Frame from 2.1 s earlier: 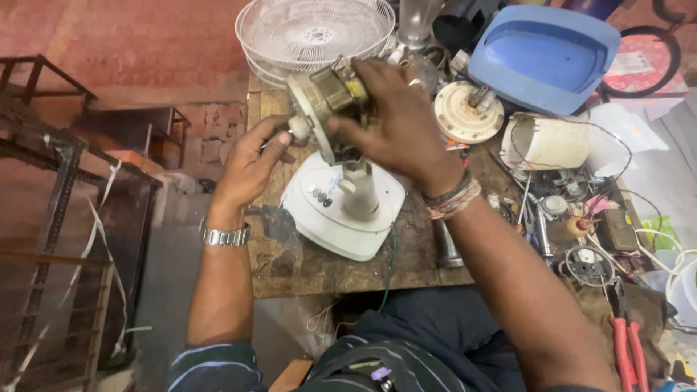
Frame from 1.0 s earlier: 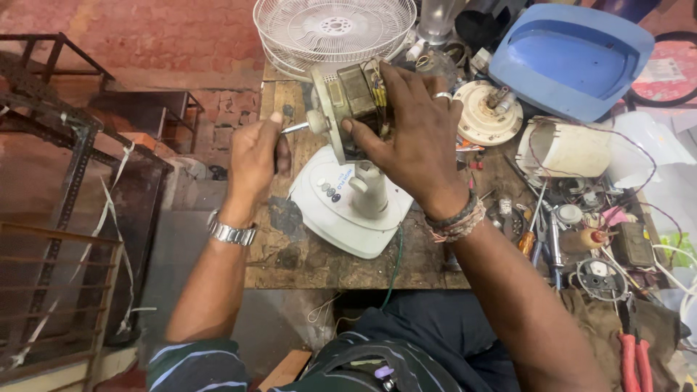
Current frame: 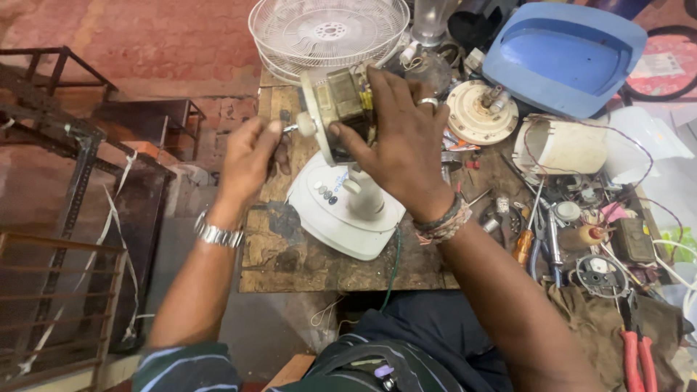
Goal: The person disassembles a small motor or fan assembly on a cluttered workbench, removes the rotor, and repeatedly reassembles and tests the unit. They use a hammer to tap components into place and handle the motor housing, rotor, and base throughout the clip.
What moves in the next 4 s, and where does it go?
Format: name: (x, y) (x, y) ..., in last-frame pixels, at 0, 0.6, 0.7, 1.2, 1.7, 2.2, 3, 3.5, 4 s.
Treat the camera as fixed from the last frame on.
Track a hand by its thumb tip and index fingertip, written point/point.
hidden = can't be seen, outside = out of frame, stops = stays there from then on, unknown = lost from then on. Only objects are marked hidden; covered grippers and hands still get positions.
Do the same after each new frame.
white table fan body with base and front motor housing: (359, 183) (359, 181) (359, 181) (360, 179) (357, 175) (395, 216) (343, 219) (343, 214) (350, 229)
motor stator with copper windings and rear cover: (351, 96) (351, 95) (351, 93) (358, 98) (328, 70) (365, 83) hidden hidden (378, 167)
metal rotor with shaft: (291, 128) (291, 127) (293, 126) (281, 127) (282, 148) (362, 166) (300, 155) (309, 170) (278, 159)
left hand: (273, 122)/(283, 145) (277, 127)/(282, 144) (280, 127)/(283, 144) (249, 119)/(265, 124) (386, 192)/(366, 180) (408, 230)/(400, 208) (359, 227)/(353, 204) (245, 156)/(204, 109) (352, 167)/(391, 125)
right hand: (334, 131)/(373, 66) (336, 130)/(374, 63) (336, 128)/(374, 65) (344, 139)/(375, 70) (434, 259)/(442, 238) (448, 263)/(457, 243) (455, 265)/(446, 248) (444, 265)/(463, 230) (420, 257)/(444, 215)

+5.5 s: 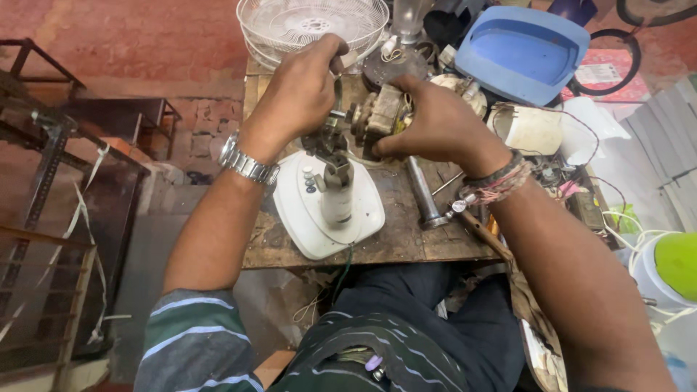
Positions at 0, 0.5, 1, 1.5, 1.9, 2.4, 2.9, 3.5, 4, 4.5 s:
white table fan body with base and front motor housing: (335, 183) (336, 183) (334, 183) (335, 182) (333, 180) (339, 180) (330, 184) (330, 184) (330, 184) (319, 180)
motor stator with copper windings and rear cover: (386, 113) (394, 116) (391, 111) (385, 106) (377, 107) (389, 181) (396, 193) (382, 215) (376, 212) (365, 216)
metal rotor with shaft: (353, 115) (357, 117) (356, 115) (349, 110) (327, 113) (336, 112) (327, 115) (327, 115) (327, 115) (320, 119)
left hand: (323, 65)/(340, 47) (319, 65)/(336, 59) (341, 71)/(340, 54) (341, 135)/(359, 91) (315, 136)/(329, 87) (329, 137)/(333, 90) (337, 211)/(328, 205) (345, 194)/(390, 183) (348, 183)/(389, 184) (340, 189)/(368, 187)
right hand: (382, 153)/(400, 81) (389, 154)/(406, 80) (390, 149)/(398, 79) (383, 146)/(391, 73) (375, 141)/(381, 71) (378, 193)/(393, 169) (383, 211)/(416, 186) (388, 249)/(406, 240) (371, 144)/(378, 91) (330, 140)/(338, 100)

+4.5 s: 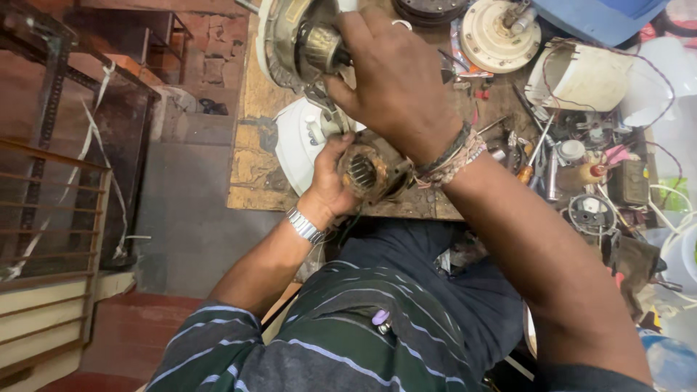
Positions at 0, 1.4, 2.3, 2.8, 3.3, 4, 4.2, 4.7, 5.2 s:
motor stator with copper windings and rear cover: (372, 170) (385, 156) (378, 157) (371, 161) (362, 172) (363, 175) (365, 176) (364, 176) (369, 173)
metal rotor with shaft: (322, 48) (318, 42) (339, 49) (461, 106) (406, 177) (413, 173) stops
left hand: (347, 136)/(379, 136) (357, 130)/(395, 119) (348, 125)/(382, 116) (341, 136)/(387, 121) (329, 152)/(377, 136) (329, 157)/(380, 142) stops
right hand: (333, 76)/(344, 22) (368, 195)/(363, 197) (330, 67)/(350, 43) (451, 127)/(476, 96) (399, 186)/(415, 175) (417, 114)/(418, 119) (410, 111)/(413, 115) (411, 113)/(415, 117) (408, 106)/(407, 115)

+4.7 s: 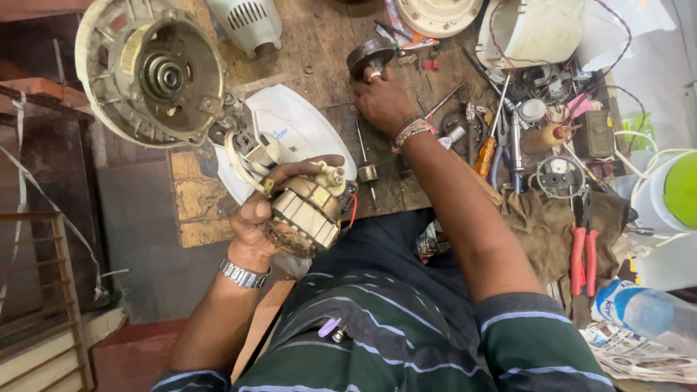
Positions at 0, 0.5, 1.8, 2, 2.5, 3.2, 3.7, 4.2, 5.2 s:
left hand: (263, 209)/(320, 170) (264, 209)/(321, 170) (265, 214)/(321, 176) (266, 215)/(321, 177) (267, 214)/(320, 175) (264, 219)/(315, 175) (265, 219)/(315, 178) (263, 220)/(313, 177) (258, 218)/(306, 175)
right hand: (358, 104)/(364, 106) (352, 98)/(354, 106) (351, 97)/(352, 98) (354, 102)/(354, 99) (350, 107)/(347, 108) (339, 123)/(336, 120) (340, 121)/(339, 119) (345, 134)/(346, 133) (361, 150)/(364, 150)

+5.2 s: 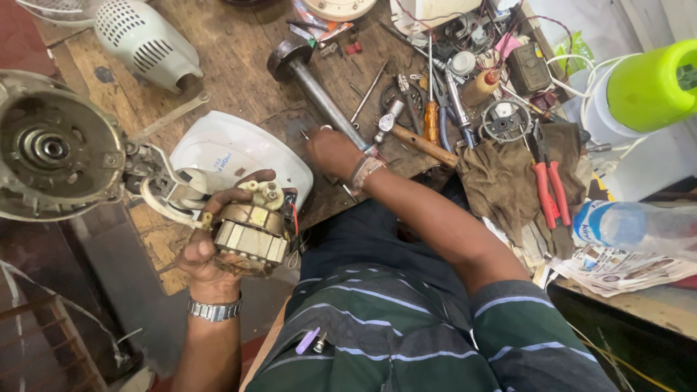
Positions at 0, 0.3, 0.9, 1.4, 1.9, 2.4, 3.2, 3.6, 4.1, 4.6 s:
motor stator with copper windings and rear cover: (254, 233) (256, 229) (254, 231) (265, 224) (261, 227) (266, 223) (288, 217) (286, 211) (296, 175) (306, 149)
metal rotor with shaft: (332, 174) (336, 173) (329, 175) (302, 162) (179, 158) (127, 145) (87, 148) (53, 145) stops
left hand: (204, 250)/(247, 194) (208, 246)/(249, 192) (208, 246)/(248, 191) (227, 230)/(263, 180) (227, 227)/(263, 180) (231, 219)/(267, 177) (265, 208)/(294, 170) (253, 199)/(281, 165) (247, 160)/(286, 144) (110, 252)/(59, 223)
right hand: (311, 151)/(315, 150) (329, 186)/(332, 177) (331, 187)/(329, 161) (308, 180)/(298, 135) (196, 182)/(175, 122) (147, 167)/(130, 109) (112, 162)/(97, 111) (157, 165)/(95, 79) (303, 224)/(297, 125) (300, 197)/(305, 115)

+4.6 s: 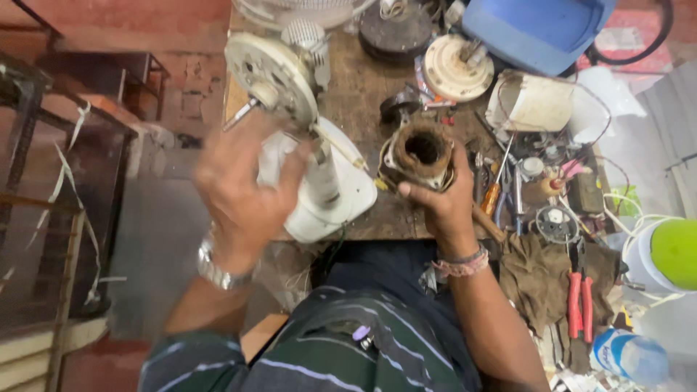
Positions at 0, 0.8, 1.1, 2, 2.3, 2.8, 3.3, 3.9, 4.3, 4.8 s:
motor stator with copper windings and rear cover: (419, 156) (400, 134) (391, 112) (370, 87) (362, 88) (345, 83) (347, 78) (364, 83) (351, 76) (336, 75)
metal rotor with shaft: (244, 111) (302, 82) (302, 85) (303, 79) (305, 75) (304, 75) (303, 83) (302, 76) (309, 78) (304, 75)
left hand: (313, 140)/(283, 112) (269, 76)/(286, 41) (268, 69)/(292, 37) (296, 104)/(293, 34) (300, 103)/(296, 24) (297, 110)/(291, 23) (298, 120)/(298, 22) (299, 120)/(291, 24) (306, 123)/(298, 22) (300, 127)/(294, 26)
right hand: (400, 187)/(428, 133) (394, 174)/(418, 98) (385, 152)/(404, 79) (362, 131)/(381, 55) (358, 133)/(374, 56) (336, 127)/(356, 60) (346, 114)/(359, 55) (357, 127)/(376, 44) (343, 124)/(365, 49) (331, 118)/(346, 46)

